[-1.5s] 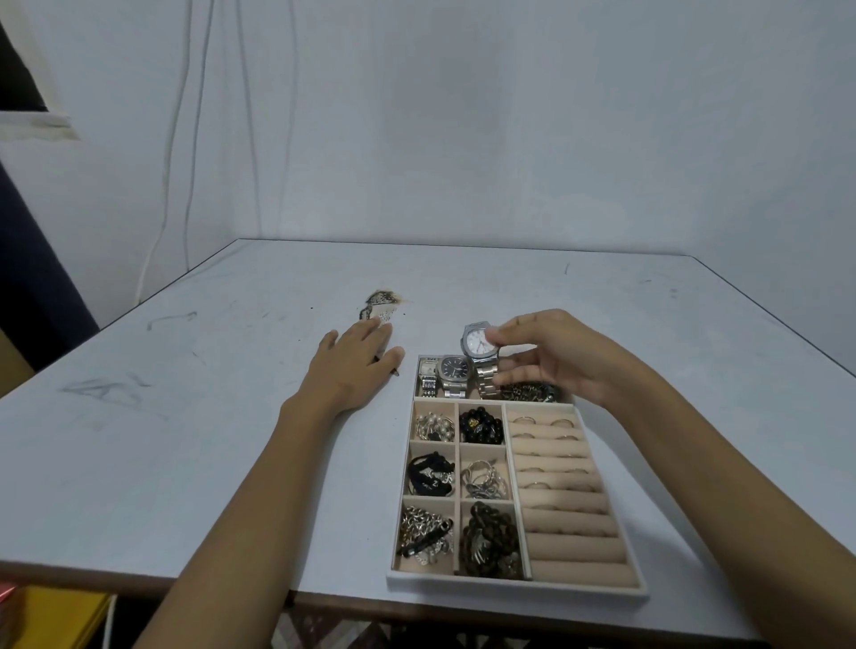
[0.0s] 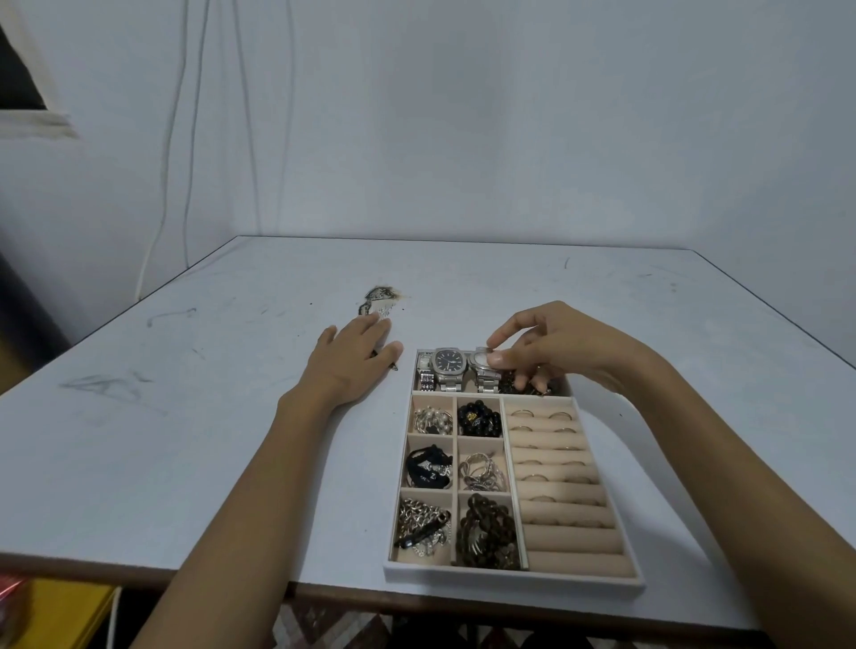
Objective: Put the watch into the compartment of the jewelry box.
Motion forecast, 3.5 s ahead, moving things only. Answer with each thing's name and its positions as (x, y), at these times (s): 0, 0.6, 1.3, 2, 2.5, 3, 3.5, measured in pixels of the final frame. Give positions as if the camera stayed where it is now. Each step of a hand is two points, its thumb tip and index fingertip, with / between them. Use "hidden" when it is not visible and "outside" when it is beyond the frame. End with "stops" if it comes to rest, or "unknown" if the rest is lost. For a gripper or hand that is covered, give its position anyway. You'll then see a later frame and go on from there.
silver watch with white dial: (487, 363) (485, 363) (485, 363) (485, 363) (486, 368) (487, 335) (484, 250)
white jewelry box with beige compartments: (503, 462) (503, 462) (503, 462) (503, 462) (504, 462) (500, 416) (491, 306)
left hand: (395, 341)/(388, 317) (394, 341)/(388, 317) (404, 322)/(414, 323) (437, 344)/(439, 329) (428, 396)/(432, 359) (431, 343)/(428, 314) (445, 249)/(441, 237)
right hand: (485, 359)/(488, 349) (485, 355)/(484, 352) (535, 290)/(521, 309) (550, 344)/(532, 351) (571, 395)/(572, 362) (562, 337)/(558, 321) (538, 238)/(514, 256)

